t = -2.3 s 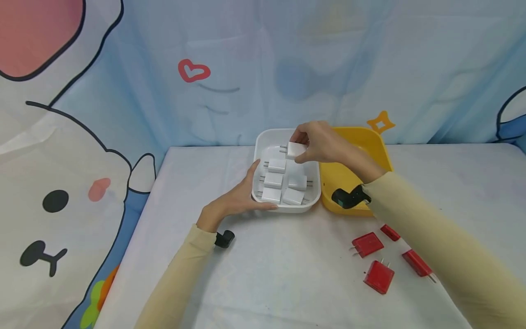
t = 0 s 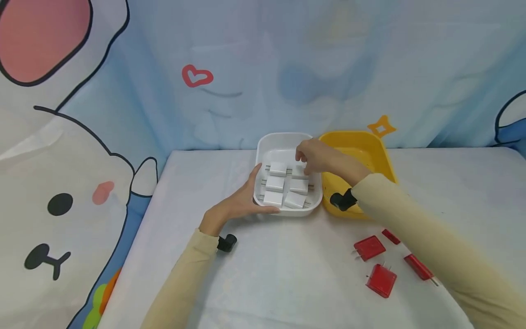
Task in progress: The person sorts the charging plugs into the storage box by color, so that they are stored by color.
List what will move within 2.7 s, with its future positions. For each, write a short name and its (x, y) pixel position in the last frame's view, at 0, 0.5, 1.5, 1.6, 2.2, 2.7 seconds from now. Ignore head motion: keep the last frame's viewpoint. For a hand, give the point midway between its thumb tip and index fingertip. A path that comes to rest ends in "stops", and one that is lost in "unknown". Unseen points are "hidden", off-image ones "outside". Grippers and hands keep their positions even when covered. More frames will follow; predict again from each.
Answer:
red charging plug: (381, 281) (381, 281) (384, 288) (383, 289) (385, 257) (370, 166)
right hand: (315, 167) (347, 213) (391, 291) (390, 290) (393, 265) (377, 173)

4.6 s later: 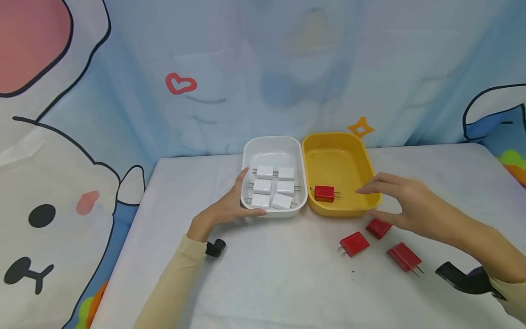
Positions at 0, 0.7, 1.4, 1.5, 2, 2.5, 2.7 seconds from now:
red charging plug: (354, 244) (354, 245) (354, 245) (354, 245) (359, 243) (348, 175) (336, 165)
right hand: (374, 206) (360, 249) (358, 250) (358, 251) (363, 247) (355, 182) (344, 170)

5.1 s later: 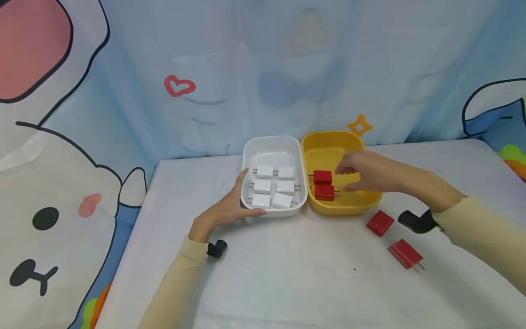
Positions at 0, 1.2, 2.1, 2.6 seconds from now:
red charging plug: (405, 254) (406, 254) (401, 199) (361, 168)
right hand: (352, 185) (412, 251) (408, 202) (369, 172)

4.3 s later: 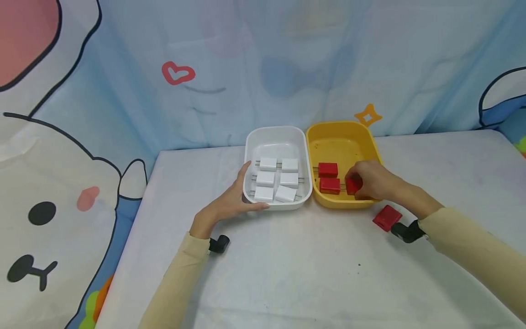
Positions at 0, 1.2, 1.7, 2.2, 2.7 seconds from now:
red charging plug: (387, 218) (388, 219) (392, 223) (406, 216) (386, 142)
right hand: (361, 187) (394, 226) (396, 229) (408, 220) (392, 149)

